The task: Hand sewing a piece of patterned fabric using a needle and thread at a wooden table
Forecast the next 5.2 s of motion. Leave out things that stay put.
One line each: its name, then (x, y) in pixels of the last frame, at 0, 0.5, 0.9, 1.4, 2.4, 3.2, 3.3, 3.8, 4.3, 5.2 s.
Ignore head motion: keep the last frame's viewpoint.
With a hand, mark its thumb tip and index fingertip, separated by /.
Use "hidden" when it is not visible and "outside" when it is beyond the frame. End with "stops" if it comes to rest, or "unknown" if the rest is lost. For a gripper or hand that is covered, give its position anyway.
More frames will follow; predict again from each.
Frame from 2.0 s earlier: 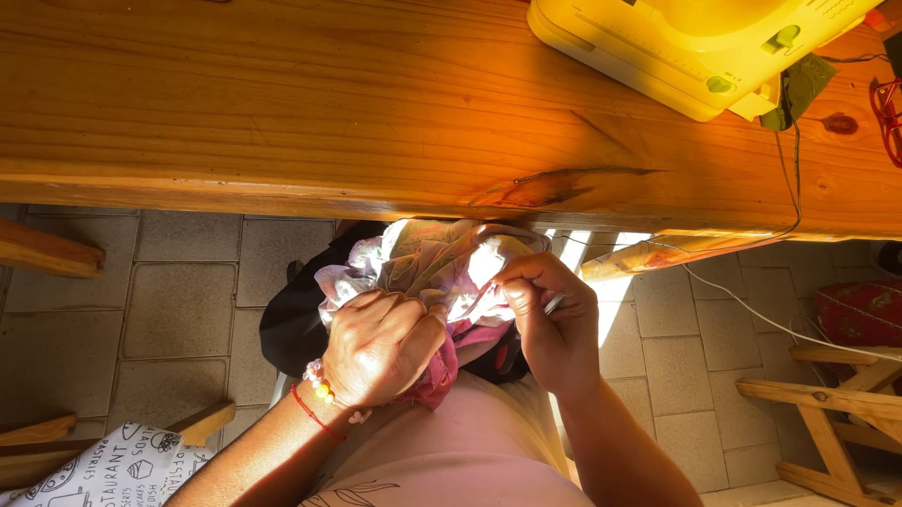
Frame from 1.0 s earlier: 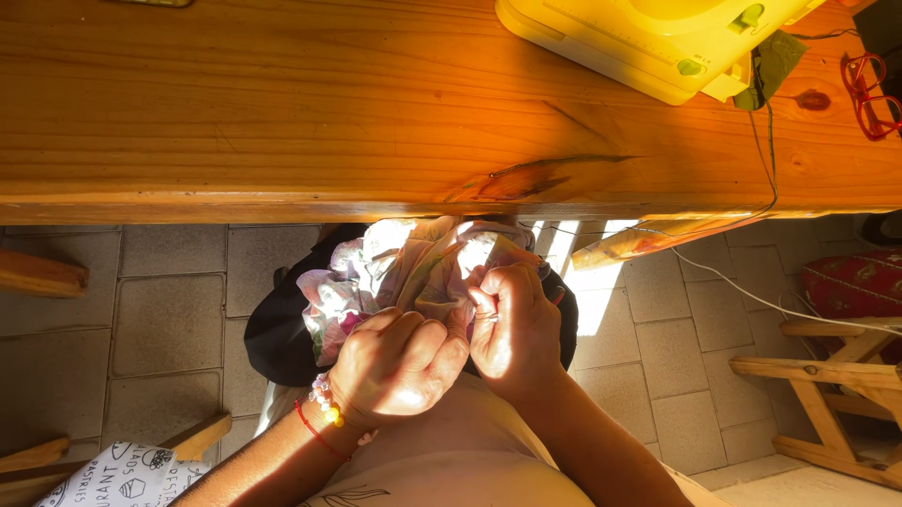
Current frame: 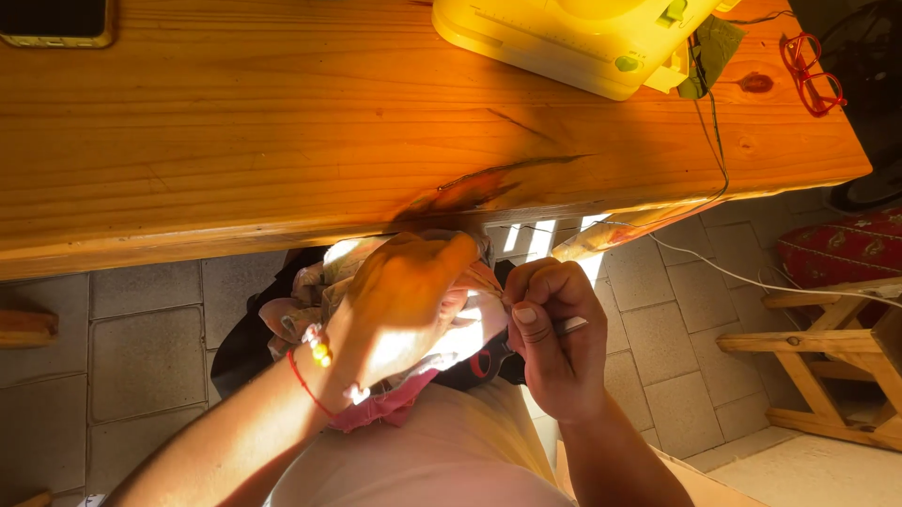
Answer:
pink and white floral fabric: (444, 324) (420, 308) (379, 291) (385, 294) (382, 292) (381, 304) stops
scissors with red and black handles: (514, 349) (508, 322) (500, 333) (490, 345) hidden hidden hidden hidden (508, 348) (494, 360)
left hand: (443, 289)/(463, 268) (480, 344)/(443, 288) (456, 335)/(449, 345) (418, 336)/(429, 324) (437, 339)/(447, 322) (431, 349)/(444, 332) (429, 352)/(444, 335) (430, 354)/(443, 352) (381, 340)/(405, 332) (398, 377)/(394, 359)
right hand: (524, 302)/(532, 308) (476, 298)/(479, 306) (463, 286)/(473, 294) (473, 301)/(460, 297) (455, 313)/(466, 322) (466, 309)/(476, 317) (466, 312)/(475, 321) (459, 323)/(472, 337) (454, 333)/(435, 303) (452, 330)/(439, 315)

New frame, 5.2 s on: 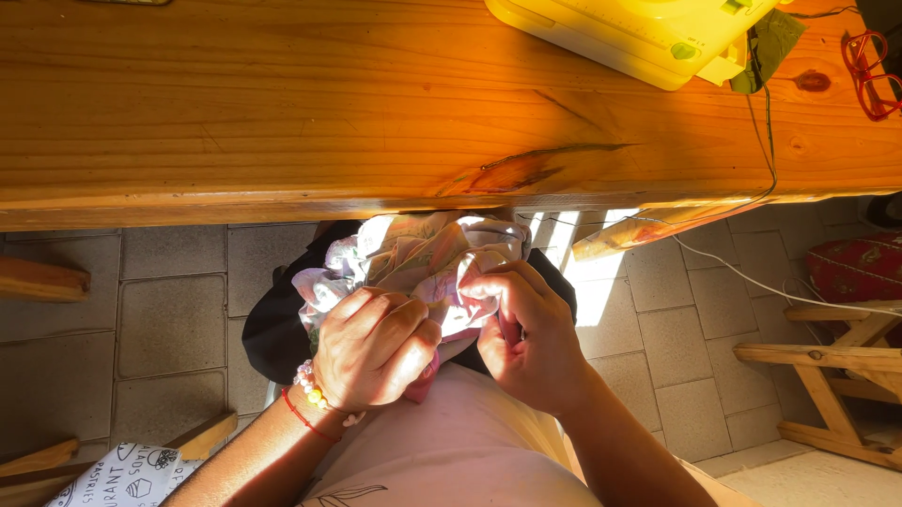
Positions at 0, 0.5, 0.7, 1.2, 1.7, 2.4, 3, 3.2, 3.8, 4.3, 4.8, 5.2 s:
scissors with red and black handles: (531, 341) (523, 347) (527, 331) (532, 325) (537, 318) (547, 304) (555, 292) (554, 294) (558, 301) (502, 360) hidden hidden
left hand: (435, 351)/(427, 334) (433, 328)/(429, 332) (430, 329)/(427, 331) (430, 299)/(436, 308) (421, 307)/(436, 306) (447, 313)/(453, 309) (465, 326)/(463, 334) (469, 321)/(464, 336) (468, 330)/(462, 347) (450, 315)/(460, 311) (436, 306)/(424, 332) (437, 306)/(419, 345)
right hand: (486, 309)/(475, 293) (453, 317)/(444, 309) (459, 311)/(454, 306) (462, 302)/(462, 312) (472, 316)/(479, 279) (470, 302)/(501, 311) (475, 299)/(489, 303) (467, 299)/(484, 302) (466, 304)/(487, 296) (478, 308)/(472, 321) (449, 324)/(475, 329) (440, 312)/(462, 314)

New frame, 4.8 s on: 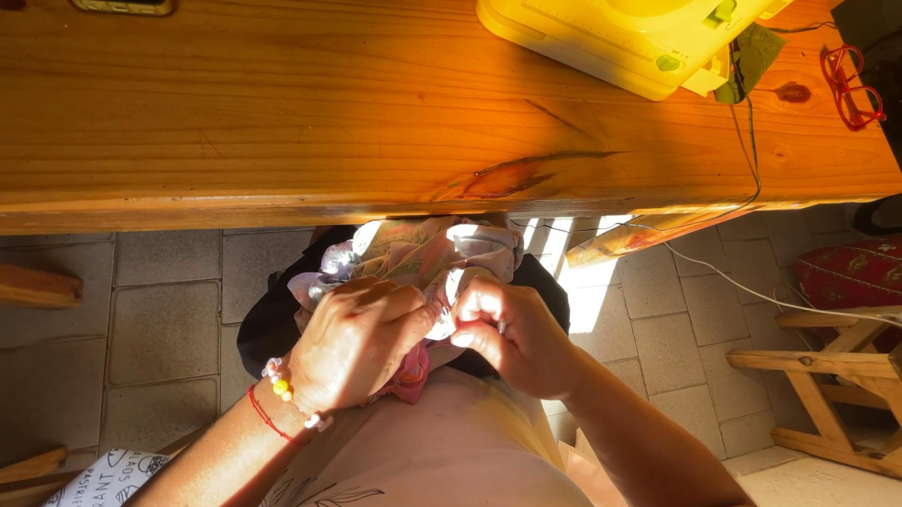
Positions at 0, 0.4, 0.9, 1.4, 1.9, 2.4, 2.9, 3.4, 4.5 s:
pink and white floral fabric: (416, 272) (414, 273) (413, 286) (409, 295) (407, 280) (406, 272) (412, 275) (414, 280) (409, 271)
left hand: (430, 307)/(418, 332) (431, 306)/(413, 344) (402, 308)/(413, 298) (400, 309)/(381, 350) (421, 300)/(454, 285) (416, 305)/(429, 289) (428, 295)/(425, 280) (402, 298)/(423, 285) (421, 295)/(424, 282)
right hand: (443, 324)/(468, 330) (434, 313)/(455, 315) (496, 322)/(454, 267) (473, 245)/(469, 255) (438, 329)/(454, 294) (449, 311)/(444, 307) (448, 325)/(442, 298) (505, 291)/(513, 300) (439, 311)/(434, 305)

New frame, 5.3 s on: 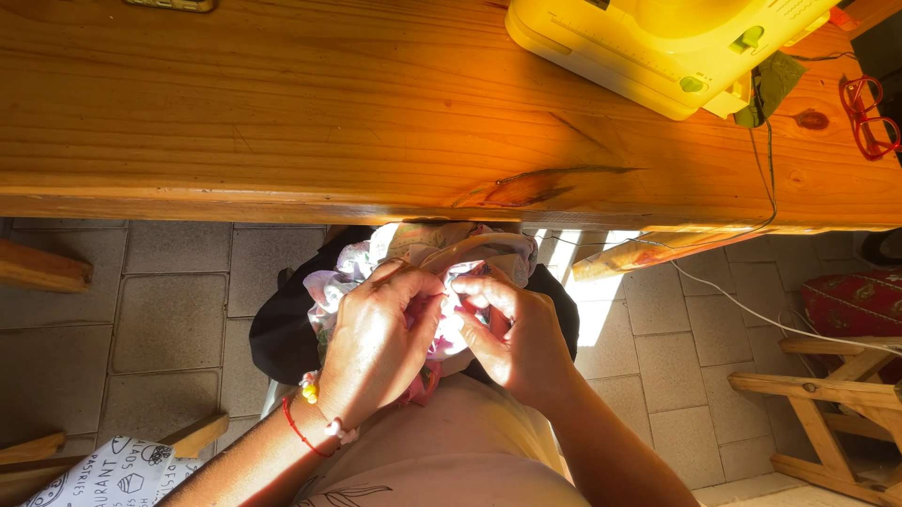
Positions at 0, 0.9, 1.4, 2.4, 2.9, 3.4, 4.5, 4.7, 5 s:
scissors with red and black handles: hidden hidden hidden (539, 364) (512, 349) (544, 325) (542, 337) stops
left hand: (436, 299)/(440, 294) (421, 312)/(421, 326) (438, 298)/(445, 306) (453, 285)/(457, 285) (446, 282)/(450, 288) (449, 282)/(453, 288) (464, 297)/(467, 294) (460, 303)/(465, 298) (466, 306)/(471, 302)
right hand: (464, 318)/(458, 292) (466, 307)/(461, 308) (474, 297)/(474, 297) (577, 320)/(521, 319) (492, 297)/(479, 301) (498, 299)/(495, 296) (492, 301)/(491, 298) (495, 311)/(494, 303) (495, 308)/(492, 293)

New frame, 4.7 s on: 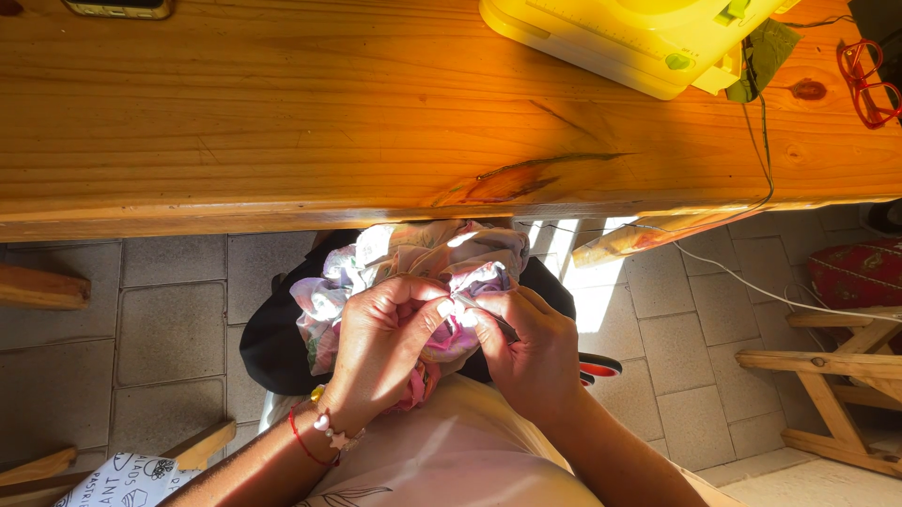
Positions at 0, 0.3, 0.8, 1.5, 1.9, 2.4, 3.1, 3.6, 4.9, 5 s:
scissors with red and black handles: (533, 339) (533, 338) (506, 312) hidden hidden hidden (554, 341) (546, 350) (573, 367) (573, 367)
left hand: (444, 306)/(448, 300) (450, 310)/(455, 305) (450, 310)/(459, 315) (438, 320)/(445, 311) (427, 311)/(429, 321) (445, 310)/(452, 306) (451, 302)/(462, 299) (460, 304)/(472, 308) (461, 311)/(467, 303) (460, 313)/(466, 302)
right hand: (480, 313)/(479, 305) (479, 310)/(475, 295) (466, 309)/(465, 297) (481, 308)/(478, 313) (491, 310)/(483, 319) (478, 313)/(471, 310) (511, 331)/(489, 287) (501, 323)/(503, 309) (512, 326)/(491, 292) (514, 327)/(490, 293)

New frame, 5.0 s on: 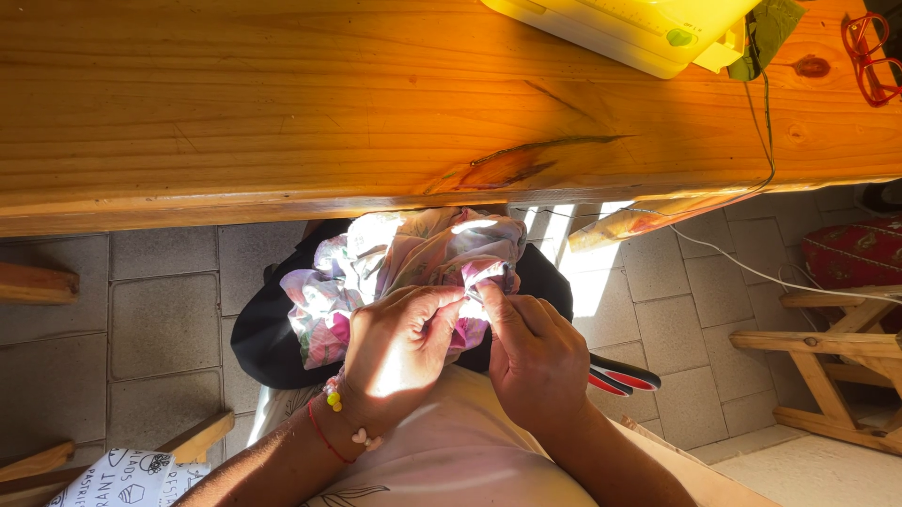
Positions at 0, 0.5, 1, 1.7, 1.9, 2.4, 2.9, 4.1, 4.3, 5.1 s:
pink and white floral fabric: (404, 273) (404, 263) (406, 262) (410, 265) (410, 265) (410, 265) (410, 258) (409, 263) (402, 276) (356, 316)
scissors with red and black handles: (571, 359) (561, 351) (558, 350) (568, 357) (567, 357) (567, 358) (525, 314) (531, 299) (528, 312) hidden
left hand: (454, 305)/(460, 294) (465, 301)/(463, 304) (461, 298)/(466, 298) (462, 301)/(467, 298) (462, 301)/(466, 300) (463, 301)/(468, 300) (459, 303)/(462, 303) (451, 302)/(455, 311) (440, 308)/(438, 331) (394, 355)/(398, 363)
right hand: (510, 318)/(485, 284) (510, 311)/(485, 288) (508, 311)/(488, 294) (512, 317)/(487, 291) (512, 319)/(486, 292) (510, 319)/(486, 292) (507, 306)/(504, 325) (506, 293)/(502, 275) (504, 306)/(509, 303) (332, 304)/(340, 301)

